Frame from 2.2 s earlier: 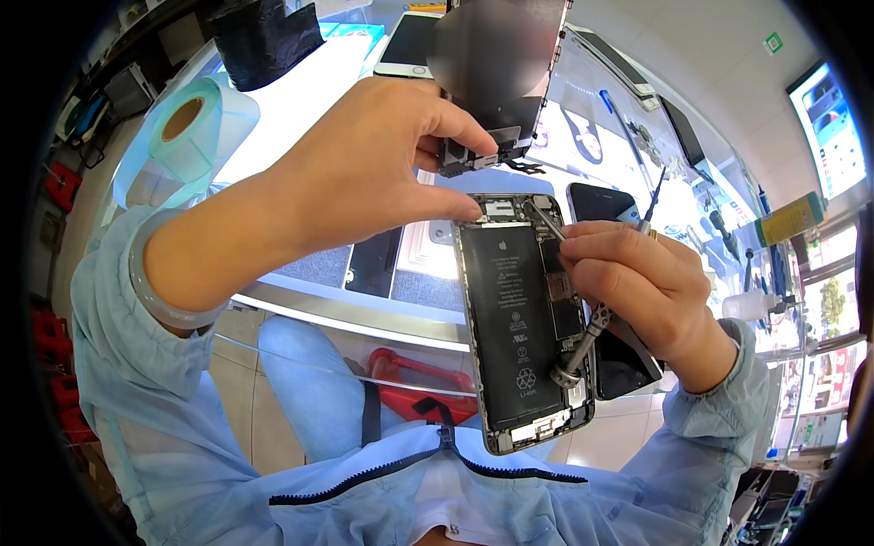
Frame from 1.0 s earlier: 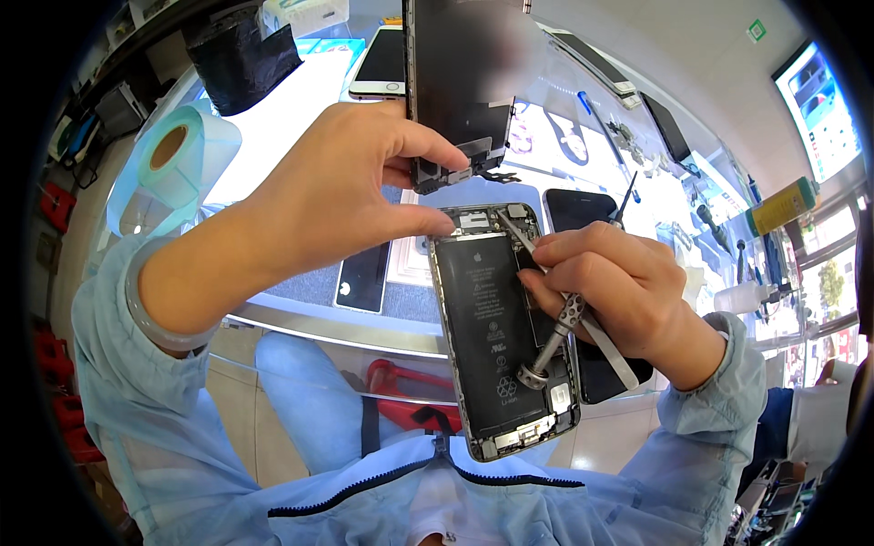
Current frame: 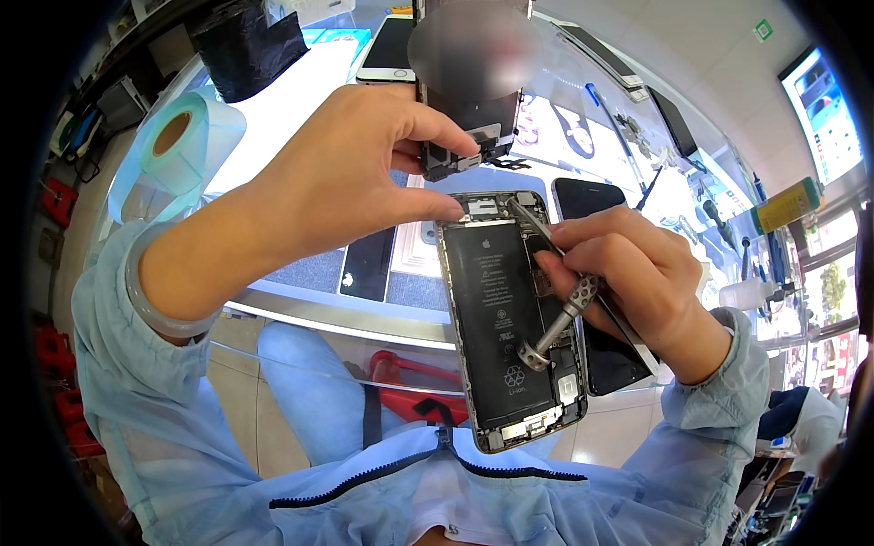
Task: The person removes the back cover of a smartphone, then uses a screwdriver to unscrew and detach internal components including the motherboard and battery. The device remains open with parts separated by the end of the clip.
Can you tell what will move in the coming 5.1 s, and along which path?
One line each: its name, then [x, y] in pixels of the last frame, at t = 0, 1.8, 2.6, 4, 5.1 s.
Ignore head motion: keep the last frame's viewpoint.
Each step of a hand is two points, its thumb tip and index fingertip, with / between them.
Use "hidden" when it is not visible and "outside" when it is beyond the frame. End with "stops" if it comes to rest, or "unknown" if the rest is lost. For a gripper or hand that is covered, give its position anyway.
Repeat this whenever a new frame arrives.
silver precision screwdriver: [587, 287] [574, 293] [587, 290] [637, 203] [667, 166]
metal tweezers: [583, 284] [582, 283] [591, 282] [667, 232] [645, 207]
right hand: [549, 258]/[589, 264] [565, 278]/[563, 267] [571, 272]/[571, 259] [629, 199]/[633, 182] [626, 156]/[629, 124]

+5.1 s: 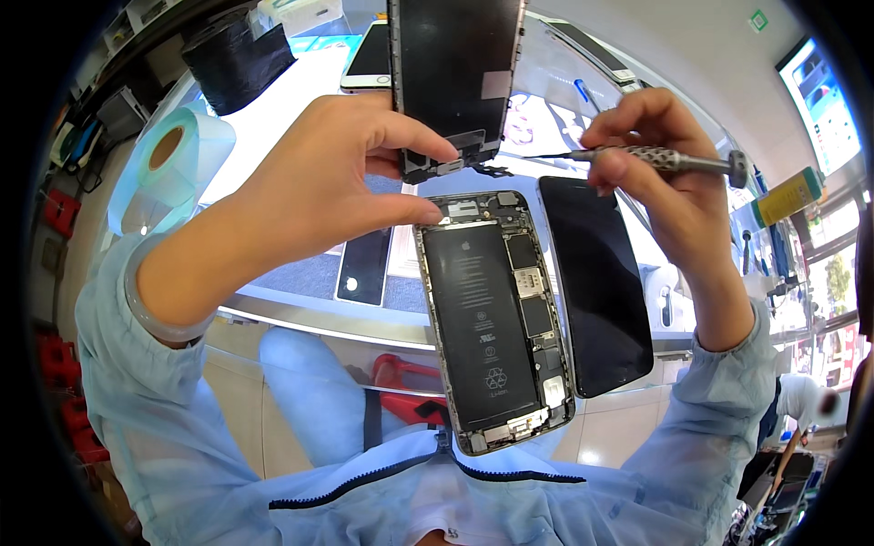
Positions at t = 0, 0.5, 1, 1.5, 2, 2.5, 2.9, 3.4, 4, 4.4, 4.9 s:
silver precision screwdriver: [651, 160] [577, 118] [559, 124] [553, 127] [540, 122] [560, 114] [554, 115] [566, 111] [613, 100] [570, 118] [568, 121]
black phone display assembly: [455, 75] [455, 81] [451, 84] [446, 87] [450, 80] [465, 59] [466, 59] [463, 63] [456, 73] stops
right hand: [606, 151]/[609, 118] [537, 141]/[658, 29] [513, 153]/[618, 25] [503, 151]/[624, 22] [512, 156]/[567, 15] [539, 157]/[605, 2] [539, 158]/outside [519, 155]/[600, 3] [577, 132]/outside [531, 161]/[629, 8] [526, 162]/[630, 6]

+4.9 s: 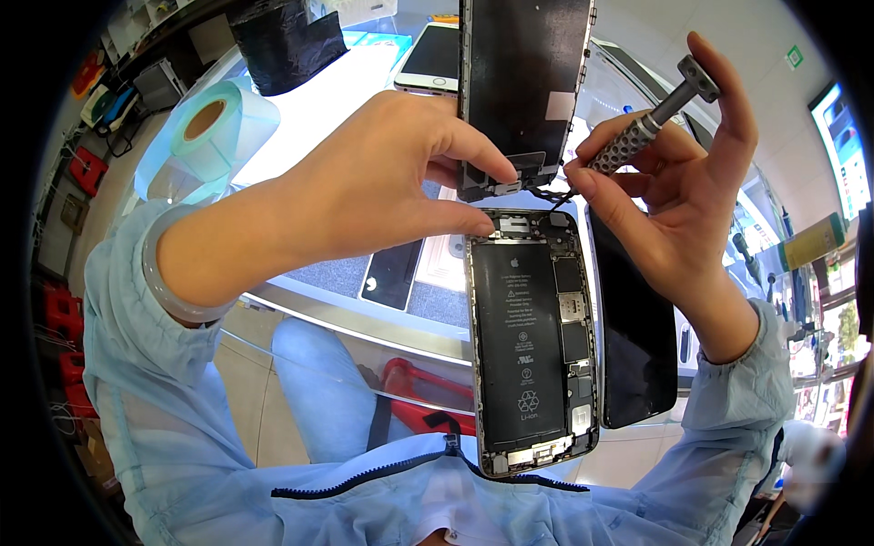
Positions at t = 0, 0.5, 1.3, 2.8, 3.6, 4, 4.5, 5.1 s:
silver precision screwdriver: [627, 143] [625, 142] [619, 138] [644, 152] [648, 155] [645, 149] [663, 165] [667, 153]
right hand: [581, 180]/[692, 38] [582, 178]/[689, 42] [589, 180]/[685, 17] [597, 178]/[698, 48] [614, 196]/[700, 47] [614, 185]/[684, 42] [612, 192]/[716, 70] [630, 161]/[716, 55]

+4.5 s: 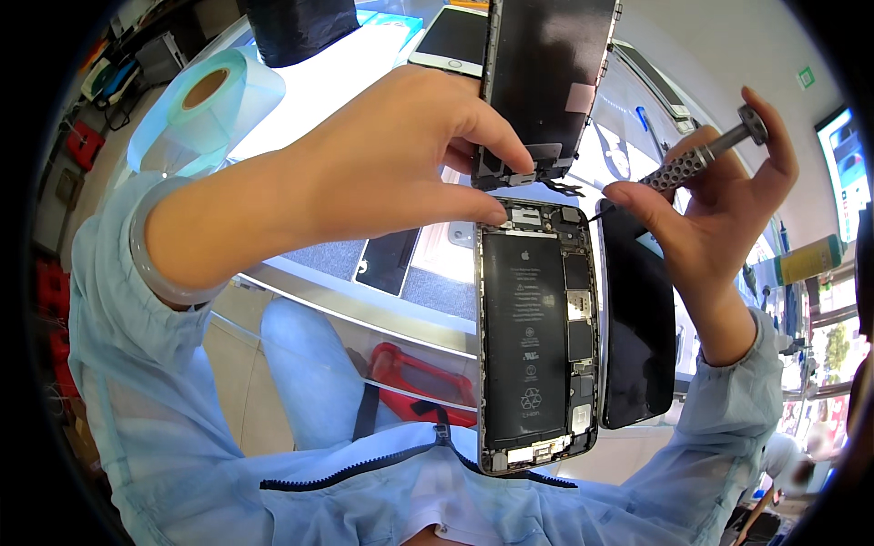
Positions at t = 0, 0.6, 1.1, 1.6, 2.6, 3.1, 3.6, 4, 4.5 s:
silver precision screwdriver: [679, 169] [684, 158] [674, 152] [666, 143] [657, 143] [667, 162] [662, 139] [651, 140] [683, 135]
right hand: [625, 190]/[739, 83] [647, 161]/[742, 68] [644, 162]/[730, 72] [638, 170]/[712, 52] [615, 172]/[702, 54] [632, 181]/[736, 61] [639, 170]/[711, 46] [620, 162]/[703, 35] [654, 159]/[737, 49]

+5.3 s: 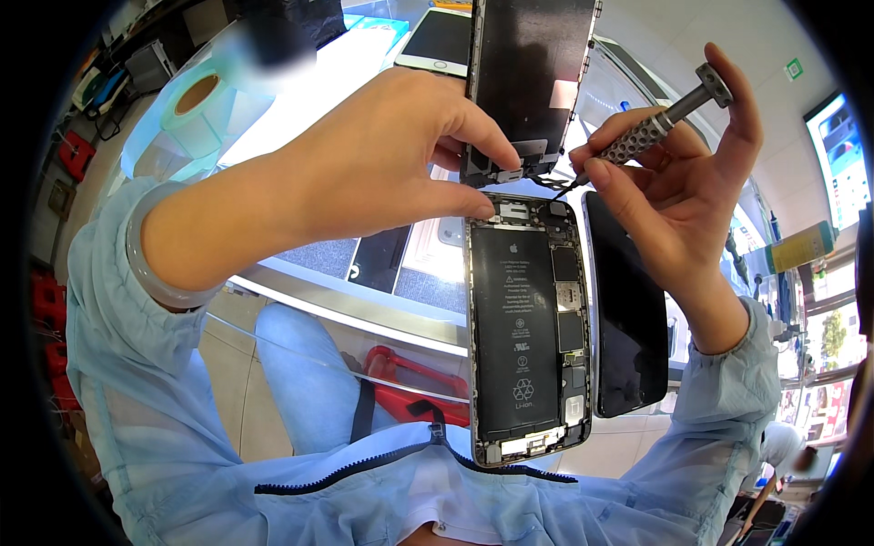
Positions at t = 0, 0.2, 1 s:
right hand: [597, 169]/[704, 50] [604, 170]/[718, 55] [604, 170]/[722, 57]

